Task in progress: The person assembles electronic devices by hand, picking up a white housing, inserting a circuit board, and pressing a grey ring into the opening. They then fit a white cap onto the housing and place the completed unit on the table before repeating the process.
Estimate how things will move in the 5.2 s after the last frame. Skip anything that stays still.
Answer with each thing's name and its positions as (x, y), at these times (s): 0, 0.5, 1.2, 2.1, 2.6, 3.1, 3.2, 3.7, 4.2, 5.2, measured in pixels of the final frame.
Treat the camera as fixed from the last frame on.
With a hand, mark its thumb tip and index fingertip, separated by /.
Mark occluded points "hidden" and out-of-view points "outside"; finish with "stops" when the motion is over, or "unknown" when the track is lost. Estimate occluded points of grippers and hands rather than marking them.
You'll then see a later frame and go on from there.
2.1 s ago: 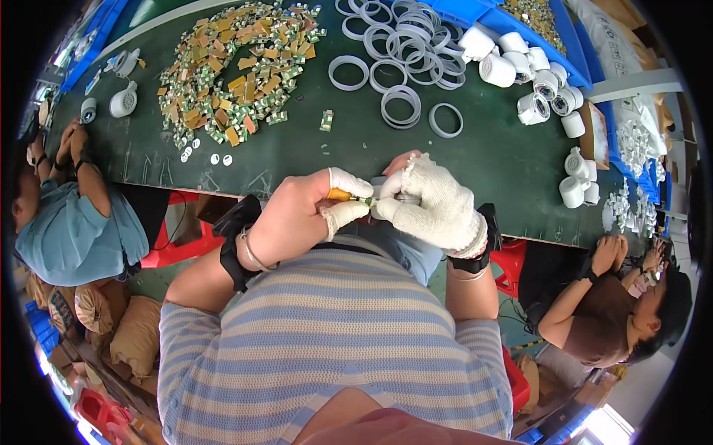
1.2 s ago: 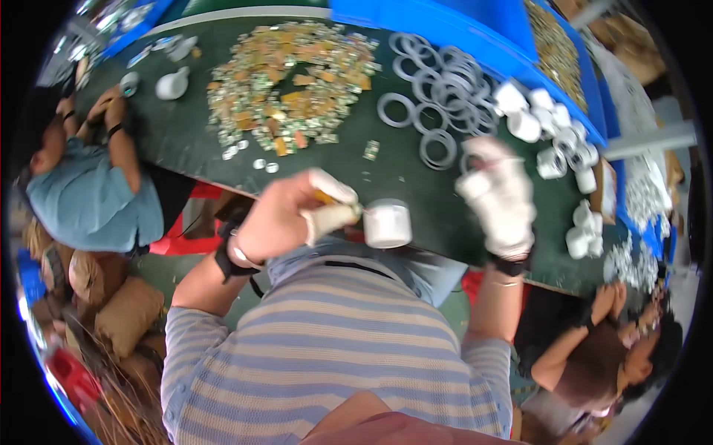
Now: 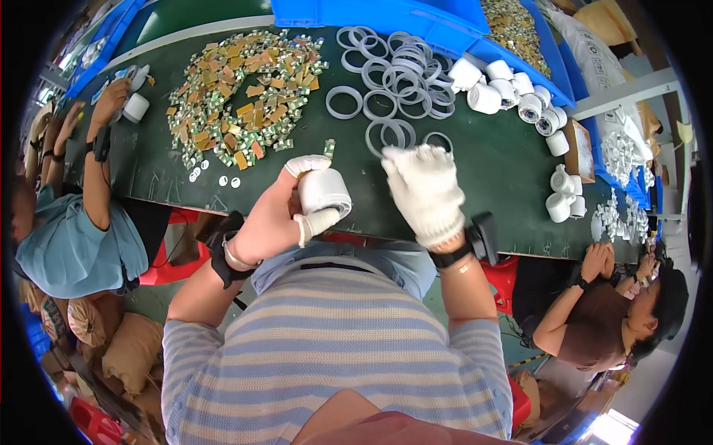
white cylindrical housing: (324, 194) (357, 184) (352, 193) (411, 200) (402, 188) (395, 216) (394, 218) (389, 215) (366, 218) (118, 132)
grey plastic ring: (387, 136) (363, 205) (361, 206) (415, 194) (408, 179) hidden hidden hidden hidden hidden
small green circuit board: (329, 148) (329, 148) (329, 148) (328, 149) (349, 170) (363, 207) (364, 211) (361, 213) (332, 211) hidden
left hand: (332, 213)/(325, 161) (349, 224)/(345, 154) (357, 237)/(343, 158) (312, 153)/(321, 136) (345, 173)/(353, 159) (356, 217)/(364, 197) (354, 219)/(359, 202) (350, 223)/(350, 209) (324, 216)/(323, 199) (244, 426)/(320, 433)
right hand: (389, 169)/(391, 161) (386, 224)/(385, 206) (381, 225)/(388, 197) (400, 173)/(414, 163) (393, 216)/(394, 209) (381, 218)/(384, 214) (382, 222)/(384, 216) (373, 224)/(379, 215) (360, 231)/(367, 201) (548, 164)/(555, 164)

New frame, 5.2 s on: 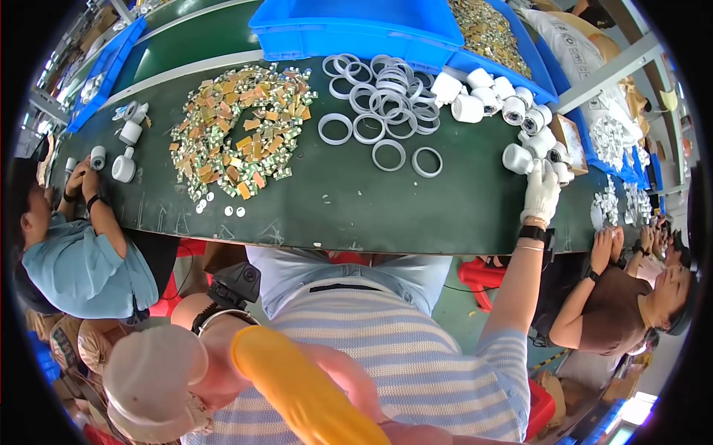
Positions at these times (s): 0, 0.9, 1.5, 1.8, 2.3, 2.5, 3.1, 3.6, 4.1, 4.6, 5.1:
white cylindrical housing: hidden (374, 206) (343, 229) (335, 243) (354, 209) (354, 209) (352, 212) (357, 240) (405, 206) (385, 211) (389, 244)
grey plastic ring: (389, 155) (389, 155) (380, 185) (378, 219) (361, 229) (360, 230) (359, 229) (349, 249) (409, 201) (389, 196) hidden
small green circuit board: hidden hidden hidden hidden hidden hidden hidden hidden (290, 183) (343, 209) (361, 226)
left hand: (253, 418)/(327, 429) (365, 249)/(352, 181) (341, 250)/(359, 202) (343, 260)/(360, 212) (354, 260)/(345, 179) (359, 262)/(344, 179) (359, 259)/(347, 181) (374, 268)/(379, 216) (282, 185)/(277, 179) (334, 219)/(336, 201) (353, 238)/(355, 220)
right hand: (539, 162)/(546, 162) (370, 224)/(376, 188) (378, 214)/(379, 204) (392, 242)/(388, 225) (388, 235)/(383, 217) (384, 240)/(382, 218) (381, 239)/(381, 215) (348, 237)/(358, 204) (405, 191)/(413, 179) (404, 218)/(403, 214) (379, 232)/(380, 225)

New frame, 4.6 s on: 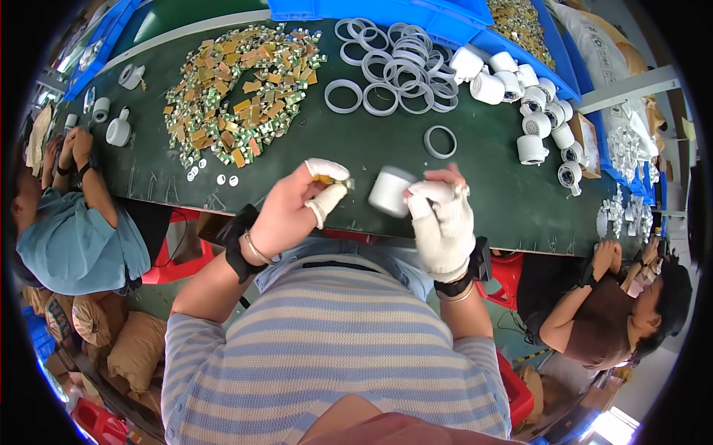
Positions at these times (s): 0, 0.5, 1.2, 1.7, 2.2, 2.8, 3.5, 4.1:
white cylindrical housing: (392, 191) (394, 228) (397, 235) (395, 237) (392, 234) (390, 236) (382, 230) (376, 219)
small green circuit board: (346, 185) (365, 205) (372, 223) (369, 228) (366, 224) (365, 228) (361, 215) (356, 220)
left hand: (336, 195)/(339, 175) (354, 217)/(359, 198) (363, 233)/(366, 214) (360, 236)/(366, 221) (358, 233)/(364, 217) (357, 235)/(363, 220) (354, 223)/(357, 209) (344, 228)/(347, 213)
right hand: (412, 201)/(412, 197) (384, 214)/(386, 206) (386, 235)/(388, 223) (382, 233)/(383, 223) (378, 229)/(383, 221) (374, 232)/(377, 223) (371, 226)/(375, 213) (363, 229)/(364, 210)

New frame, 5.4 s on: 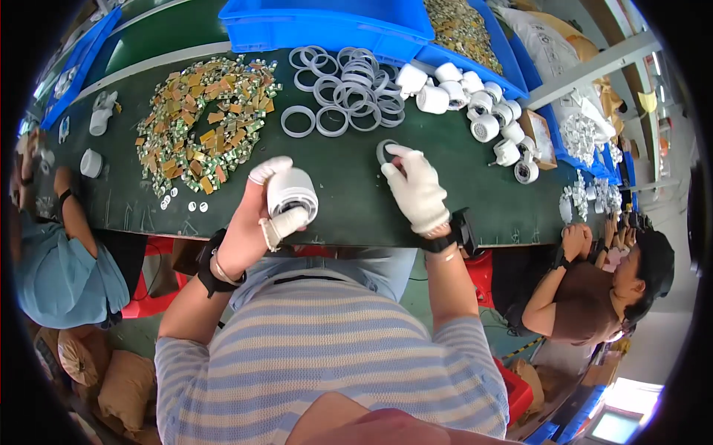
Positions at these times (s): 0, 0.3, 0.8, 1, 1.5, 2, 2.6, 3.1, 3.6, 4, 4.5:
white cylindrical housing: (292, 196) (312, 222) (318, 235) (300, 222) (319, 203) (320, 204) (326, 215) (369, 203) (386, 180) (388, 175) (353, 194)
grey plastic ring: (391, 155) (365, 193) (354, 235) (330, 203) (325, 220) (322, 224) (329, 222) (373, 208) (389, 178) (389, 170) (358, 178)
left hand: (303, 212)/(279, 153) (319, 249)/(322, 197) (302, 251)/(331, 224) (291, 242)/(318, 208) (322, 256)/(306, 173) (326, 258)/(306, 176) (332, 251)/(323, 187) (297, 210)/(289, 162) (259, 168)/(265, 152) (297, 179)/(315, 171) (308, 194)/(314, 173)
right hand: (387, 167)/(393, 151) (403, 191)/(376, 178) (368, 191)/(341, 189) (361, 211)/(359, 190) (354, 225)/(346, 217) (350, 232)/(344, 220) (335, 224)/(347, 186) (361, 183)/(366, 183) (389, 162)/(389, 151) (387, 194)/(388, 183) (364, 198)/(363, 193)

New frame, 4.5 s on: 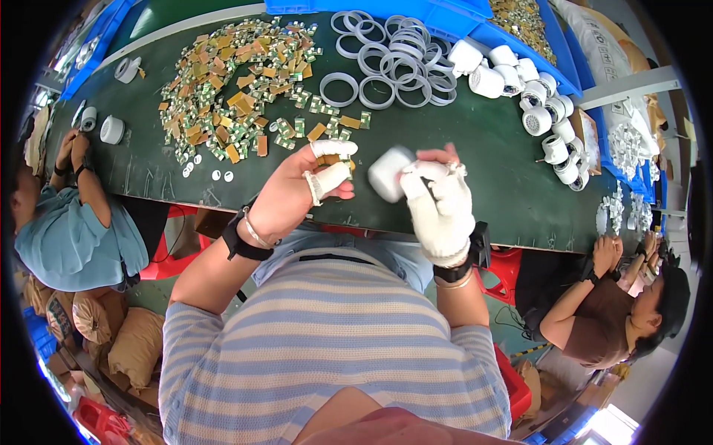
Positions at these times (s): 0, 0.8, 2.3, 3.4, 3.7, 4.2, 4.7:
white cylindrical housing: (392, 175) (403, 217) (398, 222) (374, 213) (368, 213) (344, 206) (108, 133)
small green circuit board: (346, 162) (367, 220) (369, 232) (363, 226) (358, 224) (320, 197) hidden
left hand: (343, 172)/(351, 148) (359, 227)/(363, 212) (356, 238)/(362, 221) (351, 234)/(354, 221) (351, 231)/(352, 218) (302, 206)/(301, 188) (157, 122)/(137, 93)
right hand: (404, 182)/(404, 176) (384, 228)/(389, 220) (381, 239)/(384, 225) (369, 235)/(376, 222) (364, 235)/(369, 224) (354, 217)/(353, 191) (501, 130)/(512, 127)

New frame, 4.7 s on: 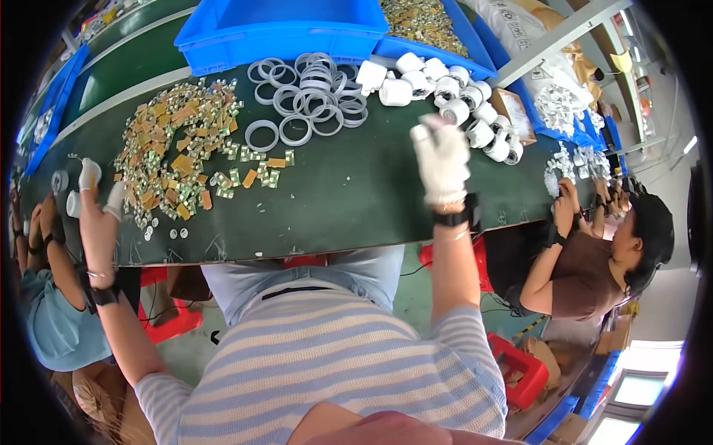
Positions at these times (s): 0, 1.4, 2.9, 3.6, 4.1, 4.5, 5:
white cylindrical housing: (480, 135) (296, 199) (321, 248) (361, 190) (339, 246) (335, 246) (334, 250)
grey plastic ring: hidden (311, 242) (300, 258) (352, 184) hidden hidden hidden
small green circuit board: hidden hidden hidden (259, 190) (303, 223) (303, 227) (303, 233)
left hand: (117, 191)/(96, 164) (275, 218)/(274, 174) (329, 272)/(325, 219) (250, 190)/(255, 180) (292, 230)/(293, 215) (297, 241)/(298, 222) (297, 247)/(300, 227)
right hand: (419, 133)/(430, 126) (334, 241)/(329, 225) (295, 246)/(307, 213) (337, 216)/(336, 205) (320, 224)/(319, 218) (319, 233)/(320, 225) (318, 237)/(319, 229)

